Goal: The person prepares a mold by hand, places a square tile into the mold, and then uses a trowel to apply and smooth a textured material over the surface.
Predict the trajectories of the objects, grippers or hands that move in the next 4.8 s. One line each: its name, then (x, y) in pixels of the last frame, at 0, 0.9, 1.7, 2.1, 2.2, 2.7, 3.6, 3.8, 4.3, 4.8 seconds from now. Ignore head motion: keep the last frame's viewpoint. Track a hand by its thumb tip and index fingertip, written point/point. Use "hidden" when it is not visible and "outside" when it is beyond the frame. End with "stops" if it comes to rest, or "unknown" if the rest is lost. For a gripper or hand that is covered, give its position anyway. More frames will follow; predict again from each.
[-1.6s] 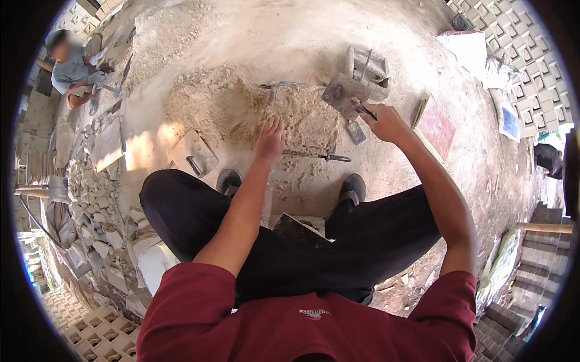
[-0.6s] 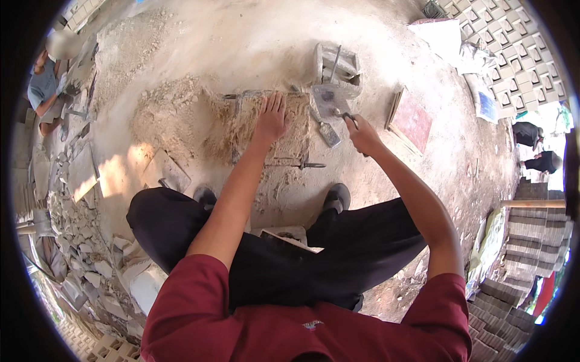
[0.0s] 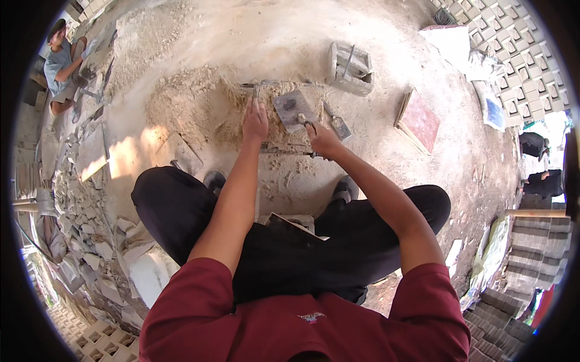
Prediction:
square metal trowel with black handle: (295, 112) (282, 108) (306, 105) (323, 108) (305, 94) (288, 117) (299, 114) (297, 110) (229, 129) (226, 113)
left hand: (266, 104)/(258, 96) (254, 106)/(258, 104) (280, 109)/(264, 98) (283, 123)/(277, 110) (263, 114)/(254, 101) (250, 98)/(263, 102) (249, 103)/(251, 110) (259, 102)/(259, 109) (190, 123)/(196, 126) (180, 128)/(188, 128)
right hand: (313, 125)/(315, 128) (294, 118)/(304, 123) (310, 132)/(318, 139) (316, 121)/(323, 128) (303, 117)/(309, 124) (295, 129)/(304, 132) (303, 140)/(314, 147) (306, 125)/(316, 132) (226, 143)/(238, 146) (217, 125)/(228, 125)

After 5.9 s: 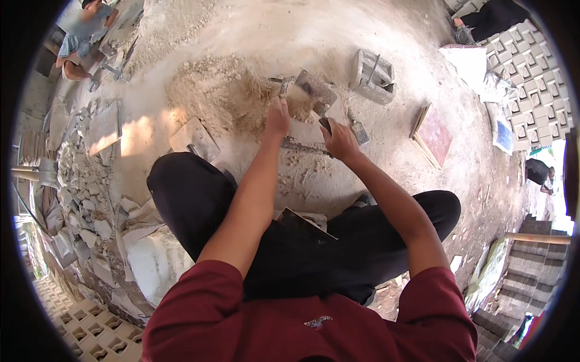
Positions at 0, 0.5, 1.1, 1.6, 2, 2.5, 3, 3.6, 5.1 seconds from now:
square metal trowel with black handle: (316, 95) (345, 90) (365, 97) (364, 96) (372, 105) (349, 89) (312, 130) (305, 119) (316, 106)
left hand: (284, 99)/(278, 97) (305, 94)/(286, 80) (326, 103)/(315, 86) (330, 112)/(323, 92) (341, 131)/(341, 110) (292, 122)/(282, 103) (264, 111)/(255, 110) (258, 95)/(274, 99) (268, 103)/(265, 106)
right hand: (322, 127)/(328, 123) (343, 123)/(349, 118) (360, 124)/(363, 123) (357, 123)/(361, 123) (364, 127)/(367, 130) (346, 107)/(349, 114) (312, 147)/(316, 155) (309, 134)/(318, 139) (316, 122)/(320, 131)

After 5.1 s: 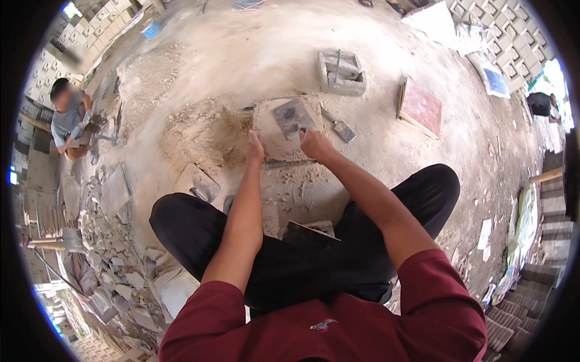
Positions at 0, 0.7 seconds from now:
left hand: (254, 130)/(254, 134) (255, 127)/(267, 137)
right hand: (298, 135)/(306, 142) (309, 129)/(318, 135)

